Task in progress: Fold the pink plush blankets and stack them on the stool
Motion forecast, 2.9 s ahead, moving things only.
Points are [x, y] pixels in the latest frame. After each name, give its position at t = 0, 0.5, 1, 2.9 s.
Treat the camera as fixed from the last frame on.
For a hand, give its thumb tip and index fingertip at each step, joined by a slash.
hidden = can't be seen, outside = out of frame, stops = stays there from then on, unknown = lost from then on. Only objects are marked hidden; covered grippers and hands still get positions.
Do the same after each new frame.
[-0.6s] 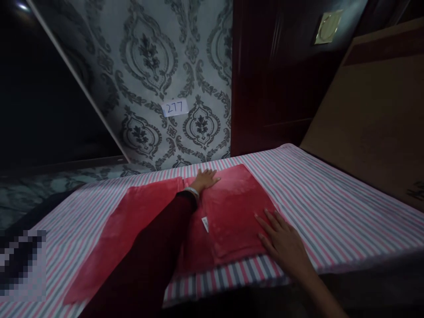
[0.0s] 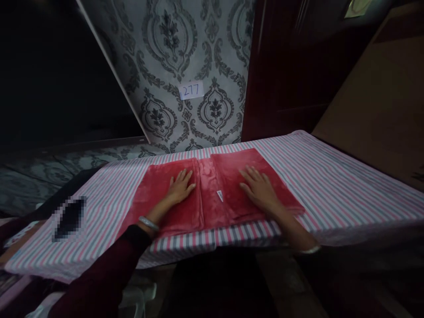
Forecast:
pink plush blanket: [209, 193] [206, 192] [206, 194] [167, 202]
left hand: [194, 185]/[191, 173] [199, 189]/[196, 178] [215, 211]/[214, 192] [142, 192]/[149, 187]
right hand: [242, 183]/[238, 171] [214, 194]/[216, 180] [281, 185]/[284, 177] [177, 193]/[175, 187]

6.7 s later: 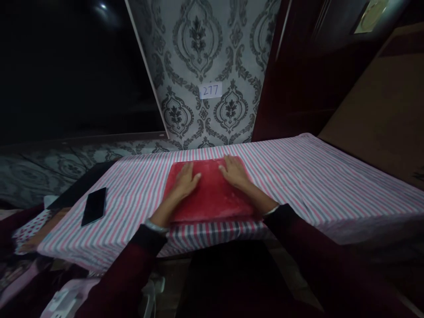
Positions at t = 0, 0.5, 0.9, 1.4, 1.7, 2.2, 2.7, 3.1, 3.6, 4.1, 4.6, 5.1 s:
left hand: [196, 173]/[190, 162] [196, 170]/[191, 164] [186, 167]/[181, 164] [191, 185]/[188, 175] [207, 212]/[207, 195] [209, 215]/[209, 198] [191, 214]/[190, 197] [190, 216]/[190, 198] [189, 210]/[189, 197] [228, 220]/[227, 200] [227, 218]/[225, 199] [256, 216]/[255, 197]
right hand: [220, 166]/[223, 155] [217, 169]/[220, 163] [216, 168]/[221, 162] [212, 175]/[208, 168] [192, 182]/[187, 172] [193, 184]/[189, 173] [173, 182]/[171, 172] [176, 171]/[176, 166] [192, 172]/[188, 164] [207, 179]/[201, 170] [209, 172]/[204, 164] [222, 167]/[218, 161]

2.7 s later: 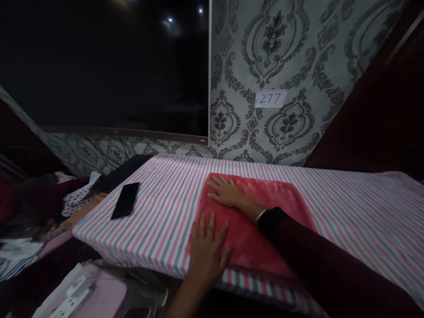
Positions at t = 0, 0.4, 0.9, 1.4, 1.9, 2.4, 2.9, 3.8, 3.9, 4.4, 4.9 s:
pink plush blanket: [252, 225] [250, 224] [251, 218] [249, 219] [248, 217] [244, 218] [243, 218] [248, 212] [248, 213] [245, 214] [258, 218]
left hand: [226, 244]/[227, 222] [222, 244]/[226, 222] [224, 239]/[225, 220] [277, 272]/[278, 243] [275, 270]/[276, 242] [329, 289]/[327, 257] [322, 286]/[328, 260] [302, 204]/[293, 188] [302, 198]/[292, 186] [297, 187]/[291, 182] [295, 184]/[290, 183]
right hand: [207, 194]/[206, 181] [210, 181]/[210, 174] [233, 189]/[228, 177] [249, 202]/[241, 187] [252, 194]/[246, 182] [269, 191]/[263, 181] [272, 183]/[266, 178] [292, 245]/[282, 226] [293, 247]/[284, 227] [300, 258]/[288, 234] [292, 249]/[274, 227]

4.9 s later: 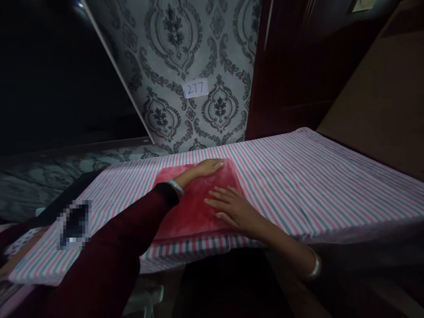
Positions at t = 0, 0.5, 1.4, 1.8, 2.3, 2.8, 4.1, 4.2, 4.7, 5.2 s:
left hand: [224, 162]/[225, 161] [215, 173]/[217, 165] [186, 178]/[192, 171] [184, 177]/[187, 170] [172, 170]/[172, 165] [177, 194]/[180, 182] [249, 234]/[251, 213] [249, 234]/[251, 213] [244, 232]/[246, 211] [194, 227]/[191, 209]
right hand: [216, 213]/[205, 201] [199, 229]/[188, 215] [170, 236]/[158, 222] [170, 238]/[159, 225] [170, 237]/[159, 224] [159, 256]/[144, 242] [218, 166]/[215, 162] [219, 164]/[217, 161] [240, 178]/[240, 168] [233, 204]/[232, 190]

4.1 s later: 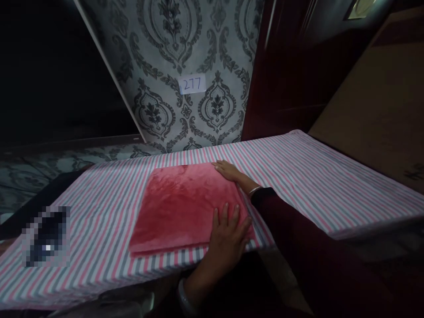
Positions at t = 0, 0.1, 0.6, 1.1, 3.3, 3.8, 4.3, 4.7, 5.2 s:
left hand: [249, 240]/[251, 218] [249, 240]/[251, 217] [245, 239]/[247, 217] [191, 234]/[187, 215] unknown
right hand: [214, 168]/[211, 163] [215, 166]/[213, 163] [238, 181]/[238, 170] [232, 209]/[230, 193] [222, 186]/[224, 169] [182, 235]/[171, 220] [183, 231]/[172, 218] [165, 254]/[153, 235] [161, 273]/[144, 256]

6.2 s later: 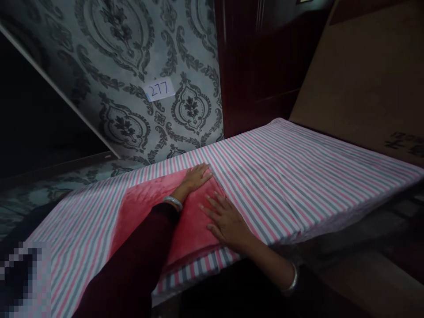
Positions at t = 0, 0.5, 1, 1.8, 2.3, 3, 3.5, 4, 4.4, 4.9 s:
pink plush blanket: [176, 219] [174, 216] [174, 220] [172, 223] [173, 223] [175, 223] [179, 233] [188, 223] [184, 224] [183, 227]
left hand: [212, 174]/[209, 165] [207, 184]/[202, 169] [167, 242]/[165, 219] [124, 254]/[118, 232] [123, 251]/[117, 234] [128, 241]/[119, 220] [138, 230]/[151, 209] [154, 200]/[155, 191] [143, 191]/[140, 185] [193, 201]/[194, 184]
right hand: [206, 226]/[200, 208] [209, 222]/[202, 208] [214, 217]/[208, 200] [220, 209]/[222, 189] [224, 202]/[225, 190] [223, 201]/[224, 180] [138, 288]/[125, 275] [139, 295]/[124, 280] [136, 295]/[120, 279] [180, 260]/[167, 246]

